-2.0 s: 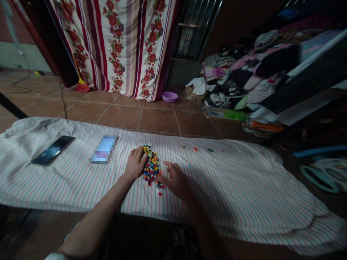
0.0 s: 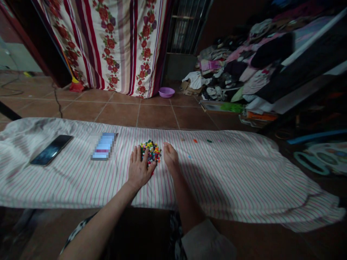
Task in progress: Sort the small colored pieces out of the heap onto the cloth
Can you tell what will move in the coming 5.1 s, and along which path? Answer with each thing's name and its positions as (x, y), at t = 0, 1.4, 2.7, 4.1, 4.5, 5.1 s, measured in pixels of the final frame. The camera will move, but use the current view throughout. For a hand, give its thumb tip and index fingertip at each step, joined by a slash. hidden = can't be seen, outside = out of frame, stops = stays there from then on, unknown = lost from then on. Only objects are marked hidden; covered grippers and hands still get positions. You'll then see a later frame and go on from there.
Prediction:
left hand: (153, 163)/(148, 149) (151, 149)/(152, 144) (149, 154)/(157, 154) unknown
right hand: (165, 145)/(162, 143) (161, 149)/(157, 145) (156, 144)/(150, 141) (155, 144)/(151, 140) (156, 145)/(152, 141) (173, 144)/(169, 140)

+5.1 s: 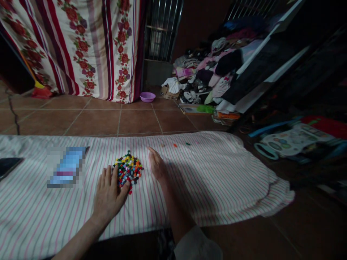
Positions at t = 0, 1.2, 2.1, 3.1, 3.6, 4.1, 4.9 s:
left hand: (125, 184)/(119, 169) (131, 184)/(123, 167) (129, 181)/(124, 168) (123, 182)/(121, 168) (121, 180)/(118, 167) (124, 168)/(124, 157) (126, 163)/(127, 152)
right hand: (152, 152)/(148, 147) (143, 159)/(139, 154) (140, 159)/(136, 154) (139, 150)/(136, 150) (142, 150)/(139, 148) (140, 148)/(134, 146) (141, 151)/(135, 152)

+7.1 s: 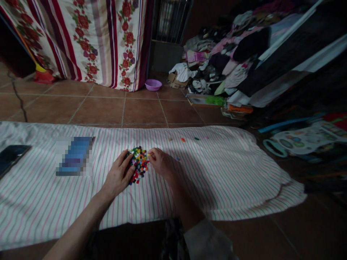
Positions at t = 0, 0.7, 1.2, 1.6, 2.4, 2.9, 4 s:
small yellow piece: (149, 155) (154, 154) (190, 152) (191, 157) stops
left hand: (133, 167)/(132, 155) (136, 172)/(134, 155) (137, 173)/(134, 156) (138, 175)/(133, 156) (135, 177)/(130, 158) (132, 178)/(129, 159) (132, 178)/(130, 161)
right hand: (151, 156)/(148, 156) (156, 156)/(153, 155) (192, 155)/(189, 154) (193, 159)/(190, 158) (166, 156)/(162, 153) (147, 162)/(140, 160) (143, 162)/(139, 162)

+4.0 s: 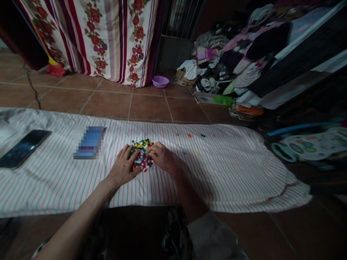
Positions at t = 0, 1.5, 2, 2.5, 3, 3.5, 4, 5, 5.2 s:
small white piece: hidden hidden hidden hidden (145, 149) (177, 141) (211, 150) (211, 153) (211, 153)
left hand: (141, 167)/(139, 151) (141, 167)/(144, 157) stops
right hand: (151, 153)/(147, 153) (150, 152)/(146, 152) (145, 153)/(144, 152) (146, 152)/(145, 151) (148, 151)/(146, 152) (179, 145)/(176, 141) (213, 152)/(210, 150) (194, 143)/(191, 140) (171, 143)/(168, 142)

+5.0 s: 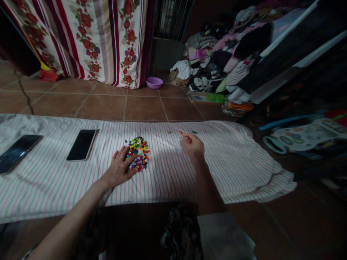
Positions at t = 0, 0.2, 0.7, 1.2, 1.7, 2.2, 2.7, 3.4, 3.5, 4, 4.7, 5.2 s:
small black piece: hidden hidden hidden hidden (140, 146) (152, 147) (173, 144) (209, 145) (209, 145) (211, 145) stops
left hand: (135, 168)/(137, 156) (135, 168)/(136, 156) (134, 170)/(137, 157) (133, 170)/(136, 157) (127, 164)/(130, 151) (116, 167)/(118, 155) (117, 169)/(118, 160) (117, 168)/(117, 162) stops
right hand: (184, 139)/(182, 137) (162, 141)/(159, 139) (138, 150)/(134, 149) (138, 150)/(135, 151) (144, 147)/(140, 145) (152, 148)/(152, 146) (175, 146)/(175, 144) (212, 147)/(208, 145) (213, 147)/(208, 145) (215, 147)/(210, 145) (211, 149)/(207, 144) (194, 155)/(190, 152)

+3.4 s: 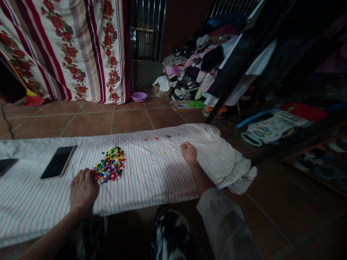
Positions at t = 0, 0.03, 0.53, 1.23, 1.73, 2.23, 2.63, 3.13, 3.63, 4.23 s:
right hand: (184, 147)/(181, 146) (184, 147)/(181, 146) (187, 147)/(183, 146) (181, 148)/(179, 145) (166, 156)/(164, 154) (122, 164)/(118, 165) (116, 160)/(112, 162) (118, 168)/(113, 169) (125, 167)/(119, 164) (128, 167)/(122, 163)

